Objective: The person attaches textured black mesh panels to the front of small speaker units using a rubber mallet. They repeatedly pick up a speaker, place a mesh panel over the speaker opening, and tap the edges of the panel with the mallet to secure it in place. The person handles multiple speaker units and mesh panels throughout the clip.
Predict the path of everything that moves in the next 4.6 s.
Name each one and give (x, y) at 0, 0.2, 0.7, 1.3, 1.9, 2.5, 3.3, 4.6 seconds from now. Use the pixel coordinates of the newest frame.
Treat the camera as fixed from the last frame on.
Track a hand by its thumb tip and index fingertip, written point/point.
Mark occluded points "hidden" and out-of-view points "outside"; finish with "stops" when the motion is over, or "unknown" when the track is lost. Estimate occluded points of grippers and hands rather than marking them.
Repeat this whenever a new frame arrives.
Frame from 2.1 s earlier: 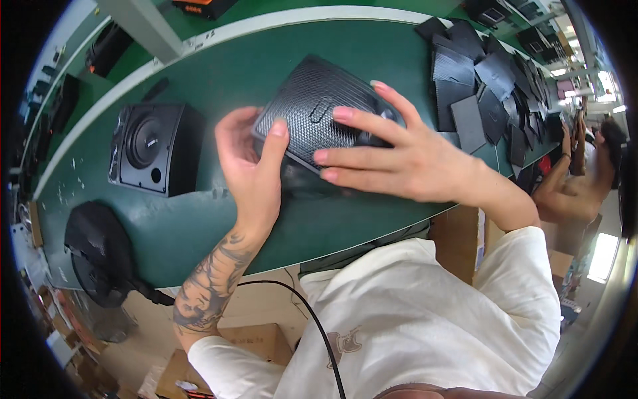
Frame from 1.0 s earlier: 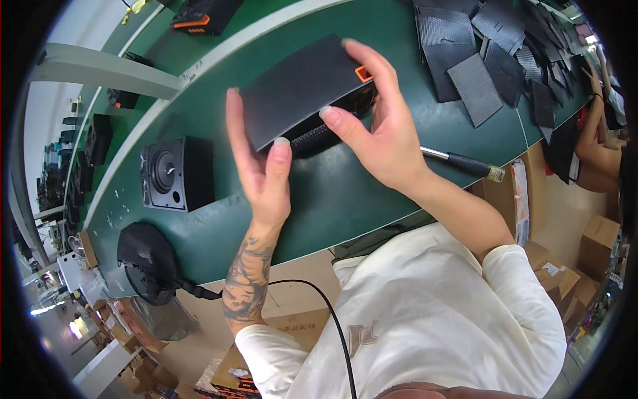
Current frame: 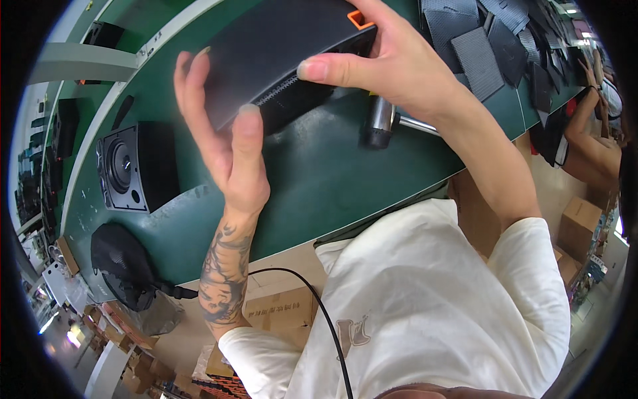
black portable speaker with orange trim: (284, 62) (277, 68) (276, 62) (265, 90) (272, 89) (281, 91) (288, 92) (273, 93)
rubber mallet with yellow and black head: (399, 120) (399, 120) (399, 120) (406, 120) outside (159, 65) (176, 91) (279, 17)
left hand: (247, 112)/(208, 58) (250, 107)/(219, 63) (257, 111)/(222, 59) (180, 85)/(197, 68) (220, 92)/(212, 68) (225, 85)/(219, 63) (206, 87)/(216, 64) (200, 91)/(208, 69)
right hand: (297, 76)/outside (319, 73)/outside (314, 84)/(293, 2) (434, 137)/(417, 94) outside (236, 49)/(207, 43) (309, 65)/(217, 47) (362, 54)/(307, 12)

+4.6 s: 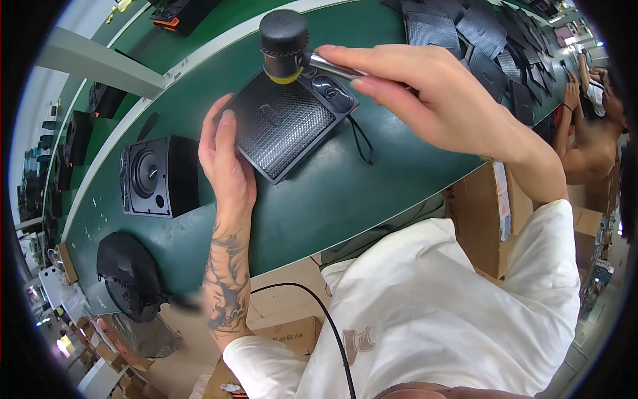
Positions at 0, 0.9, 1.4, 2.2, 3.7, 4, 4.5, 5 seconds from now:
black portable speaker with orange trim: (289, 122) (289, 113) (291, 114) outside outside stops
black portable speaker with orange trim: (108, 95) (108, 95) (108, 95) hidden (260, 139) (272, 144) (272, 144) (282, 148)
rubber mallet with yellow and black head: (311, 60) (350, 147) (392, 153) (407, 153) stops
black mesh panel: (460, 89) (460, 89) (460, 89) (460, 89) (459, 87) (460, 84) (353, 158) (303, 128)
left hand: (228, 115)/(233, 97) (235, 107)/(241, 93) (265, 177)/(217, 104) outside (273, 155)/(224, 100) (265, 180)/(223, 137) (314, 143)/(295, 63) (208, 150)/(220, 119)
right hand: (364, 87)/(326, 56) (398, 164)/(356, 138) (421, 163)/(411, 151) (394, 222)/(386, 209) (446, 113)/(467, 71) (459, 107)/(460, 79) (379, 149)/(359, 91) (329, 174)/(292, 114)

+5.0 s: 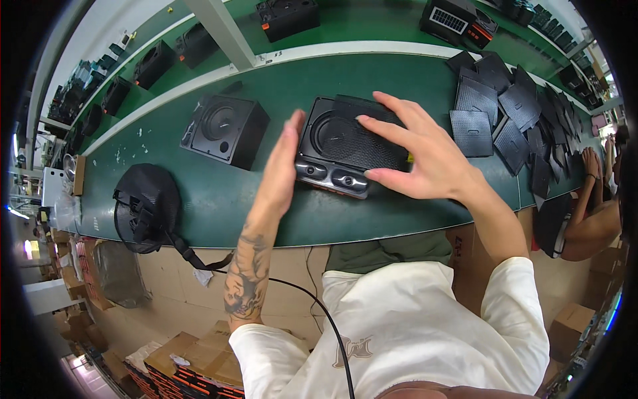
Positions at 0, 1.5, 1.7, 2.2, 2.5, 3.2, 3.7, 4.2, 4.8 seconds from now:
black portable speaker with orange trim: (342, 147) (365, 155) (365, 153) (360, 152) (359, 153) (361, 143) (368, 143) stops
black mesh panel: (367, 135) (360, 139) (361, 138) (354, 138) (353, 139) (360, 133) (369, 142) (378, 155) (380, 164)
left hand: (288, 123)/(301, 107) (324, 112)/(330, 106) (319, 109)/(330, 107) (306, 111)/(326, 103) (301, 111)/(326, 102) (298, 125)/(319, 107) (317, 137)/(333, 111) (340, 143)/(336, 130) (348, 169)/(336, 151)
right hand: (375, 175)/(365, 120) (386, 167)/(350, 136) (383, 166)/(348, 135) (365, 167)/(336, 135) (360, 167)/(329, 132) (368, 139)/(383, 77) (378, 150)/(408, 89) (378, 165)/(415, 100) (387, 158)/(396, 89)

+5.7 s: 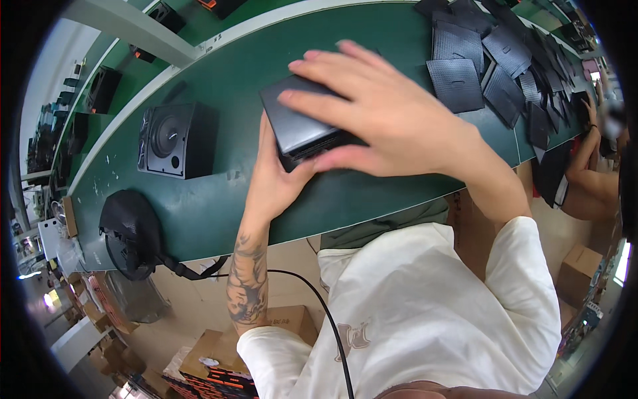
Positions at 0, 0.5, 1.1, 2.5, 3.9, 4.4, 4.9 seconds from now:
black portable speaker with orange trim: (314, 120) (326, 102) (323, 111) (312, 118) (333, 116) stops
rubber mallet with yellow and black head: (384, 155) (384, 155) (384, 155) (405, 151) (272, 49) (315, 139) (391, 94)
black mesh panel: (333, 139) (327, 134) (320, 134) (299, 123) (323, 118) (319, 109) (322, 115)
left hand: (322, 162)/(277, 101) (300, 137)/(259, 85) (264, 141)/(272, 98) (247, 95)/(262, 88) (295, 105)/(278, 74) (280, 92)/(284, 75) (278, 96)/(283, 76)
right hand: (329, 152)/(294, 94) (357, 125)/(333, 70) (379, 145)/(342, 69) (423, 165)/(416, 141) (306, 57)/(308, 51) (366, 149)/(324, 125) (425, 113)/(393, 85)

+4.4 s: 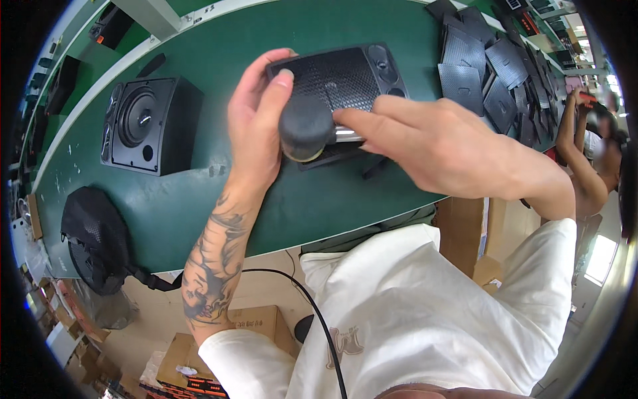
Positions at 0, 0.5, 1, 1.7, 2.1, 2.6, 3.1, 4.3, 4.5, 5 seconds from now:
black portable speaker with orange trim: (337, 102) (341, 104) (333, 103) (335, 109) (336, 114) (338, 105) (344, 99) (296, 68) outside outside
rubber mallet with yellow and black head: (334, 132) (428, 91) (420, 128) (388, 43) (313, 50) (364, 60) (440, 109) (435, 156) stops
black mesh panel: (327, 98) (330, 105) (323, 104) (325, 111) (330, 114) (327, 108) (335, 101) hidden hidden hidden
left hand: (287, 72)/(289, 54) (284, 76)/(288, 55) (277, 75)/(280, 57) (248, 69)/(276, 57) (226, 73)/(274, 55) (243, 69)/(280, 53) (275, 72)/(282, 44) (172, 32)/(184, 24) (245, 123)/(253, 116) (302, 134)/(311, 120)
right hand: (389, 147)/(349, 115) (458, 116)/(434, 82) (444, 148)/(429, 118) (421, 70)/(402, 44) (355, 69)/(338, 53) (397, 84)/(375, 54) (466, 139)/(448, 111) (318, 123)/(282, 31) (319, 10)/outside outside

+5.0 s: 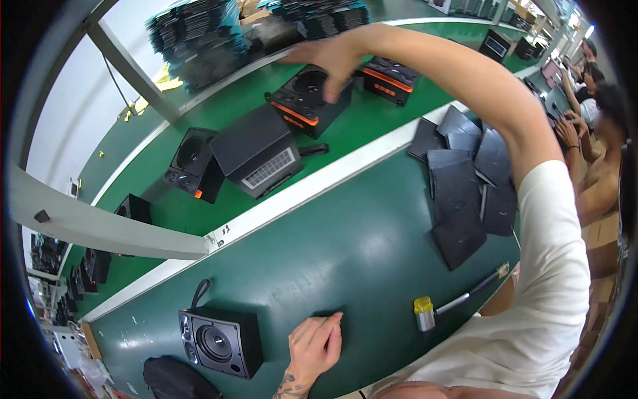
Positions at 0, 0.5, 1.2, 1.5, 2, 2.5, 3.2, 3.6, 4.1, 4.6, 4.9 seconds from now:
black portable speaker with orange trim: (311, 100) (321, 70) (213, 310) (206, 309) (214, 328) stops
black portable speaker with orange trim: (194, 165) (194, 165) (194, 165) (194, 165) (194, 165) (217, 148) (318, 324) (347, 333) (357, 335) stops
black portable speaker with orange trim: (219, 342) (219, 342) (194, 362) (189, 368) stops
black mesh panel: (460, 236) (460, 236) (460, 236) (460, 236) (460, 236) (460, 236) (460, 236) (454, 233) (457, 258) (458, 264) (439, 305)
left hand: (335, 325)/(338, 316) (344, 319)/(342, 307) (239, 353)/(225, 340) (314, 356)/(325, 350) (345, 335)/(355, 330) (341, 330)/(351, 324) (260, 316)/(278, 292) (291, 322)/(295, 297) (305, 317)/(306, 296) (301, 316)/(304, 296) (296, 322)/(297, 292)
right hand: (332, 95)/(280, 62) (338, 72)/(313, 30) (229, 322)/(190, 280) (206, 354)/(175, 307) (273, 166)/(207, 137) (242, 151)/(175, 133) (419, 300)/(382, 311) (463, 249)/(444, 212) (469, 261)/(451, 227) (468, 269)/(456, 235) (452, 308)/(437, 273)

